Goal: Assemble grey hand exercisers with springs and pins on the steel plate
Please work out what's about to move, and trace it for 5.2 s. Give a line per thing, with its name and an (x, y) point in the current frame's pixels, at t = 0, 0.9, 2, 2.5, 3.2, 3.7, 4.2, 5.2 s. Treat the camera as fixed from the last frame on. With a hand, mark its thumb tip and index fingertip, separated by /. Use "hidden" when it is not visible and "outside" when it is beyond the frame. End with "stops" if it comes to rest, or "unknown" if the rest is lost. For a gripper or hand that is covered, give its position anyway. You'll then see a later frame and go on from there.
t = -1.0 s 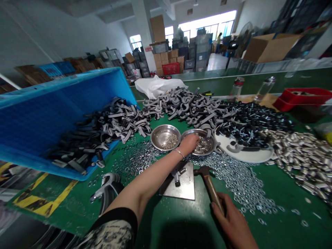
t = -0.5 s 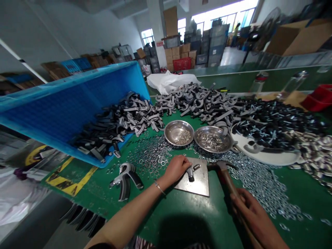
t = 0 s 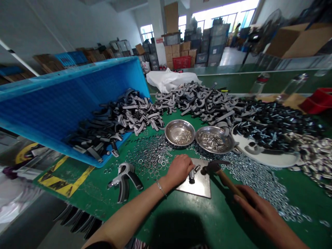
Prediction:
wooden-handled hammer: (228, 183) (248, 191) stops
grey hand exerciser body: (191, 174) (196, 179) hidden hidden (193, 187) (195, 194) (196, 186) (193, 176)
grey and black exerciser handle: hidden hidden (170, 102) (172, 122) (178, 193) (184, 195) (188, 201) (185, 189)
left hand: (195, 166)/(191, 166) (202, 195)/(193, 163) (175, 107)/(173, 99) unknown
right hand: (235, 196)/(231, 189) (208, 184)/(202, 172) unknown

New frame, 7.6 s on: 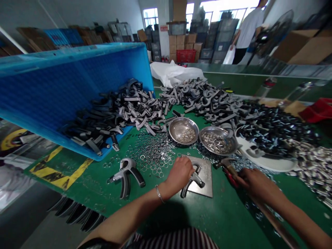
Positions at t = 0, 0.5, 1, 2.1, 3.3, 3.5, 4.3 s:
wooden-handled hammer: (249, 190) (249, 195) (222, 190) (279, 201) stops
left hand: (195, 169)/(192, 169) (195, 185)/(198, 171) (192, 181)/(187, 158) (193, 170)/(196, 164) (199, 180)/(198, 164) (202, 176)/(200, 166) (203, 174)/(198, 166)
right hand: (235, 177)/(241, 180) (235, 176)/(240, 180) (215, 190)/(205, 178) (218, 176)/(217, 175) (220, 171)/(218, 171) (214, 170)/(213, 173) (203, 163)/(203, 167)

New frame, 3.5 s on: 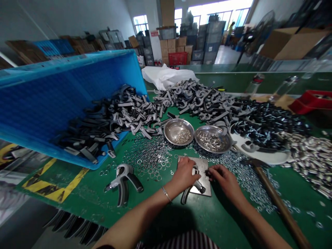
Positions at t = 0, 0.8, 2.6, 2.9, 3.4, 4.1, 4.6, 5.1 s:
wooden-handled hammer: (272, 194) (272, 194) (285, 184) (223, 179) (223, 183) (268, 191) stops
red-handled screwdriver: (224, 178) (224, 178) (224, 178) (224, 178) (224, 178) (224, 178) (210, 163) (206, 166)
grey hand exerciser body: (196, 183) (196, 180) (196, 181) (197, 180) (193, 180) (191, 176) stops
grey and black exerciser handle: (185, 196) (179, 192) hidden hidden (178, 193) (191, 191) (189, 192) (188, 193)
left hand: (199, 176)/(196, 166) (199, 173)/(194, 166) (196, 172)/(192, 166) (195, 171)/(192, 166) (190, 168)/(185, 161) (179, 172)/(182, 160) (192, 181)/(193, 170) (192, 181)/(191, 171)
right hand: (209, 168)/(209, 172) (198, 163)/(200, 167) (277, 179)/(289, 187) (215, 174)/(213, 173) (216, 171)/(216, 178) (229, 177)/(216, 172) (203, 163)/(205, 164) (198, 168)/(200, 168)

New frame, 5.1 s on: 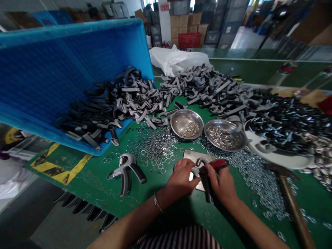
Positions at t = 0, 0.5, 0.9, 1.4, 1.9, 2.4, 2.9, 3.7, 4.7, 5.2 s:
red-handled screwdriver: (216, 165) (226, 156) (220, 164) (208, 159) (229, 158) (220, 163) (210, 158) (240, 189) stops
grey and black exerciser handle: (193, 189) (191, 189) hidden hidden hidden hidden hidden (191, 182) stops
right hand: (208, 166)/(210, 165) (217, 158)/(218, 157) (212, 166)/(213, 165) (202, 163)/(205, 161) (222, 159)/(222, 159) (211, 167)/(212, 165) (202, 164)/(202, 164) (192, 132)/(193, 130) (190, 129)/(190, 128) (236, 187)/(235, 186)

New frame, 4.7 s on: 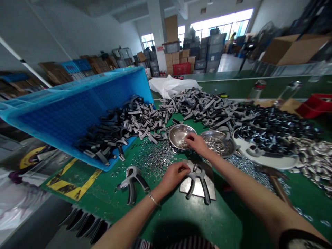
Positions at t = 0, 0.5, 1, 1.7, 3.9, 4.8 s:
wooden-handled hammer: (279, 190) (279, 190) (279, 190) (279, 190) (226, 190) (237, 189)
left hand: (189, 170)/(190, 170) (197, 175)/(196, 175) (192, 184)/(199, 175) (187, 175)/(193, 169) (193, 164)/(193, 166) (201, 166)/(198, 167)
right hand: (184, 140)/(185, 140) (226, 187)/(227, 187) (217, 180)/(216, 181) (198, 176)/(196, 176) (227, 184)/(224, 195) (234, 191)/(229, 197)

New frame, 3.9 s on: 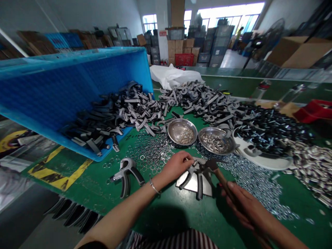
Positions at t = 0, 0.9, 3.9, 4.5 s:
wooden-handled hammer: (228, 190) (238, 190) (258, 204) (258, 204)
grey hand exerciser body: (196, 173) (196, 172) (121, 177) (121, 177)
small grey plastic housing: hidden hidden (160, 150) (194, 153)
left hand: (193, 160)/(193, 162) (200, 162)/(197, 163) (165, 151)/(165, 148) (195, 155)/(194, 153)
right hand: (227, 183)/(222, 194) (233, 190)/(226, 195) unknown

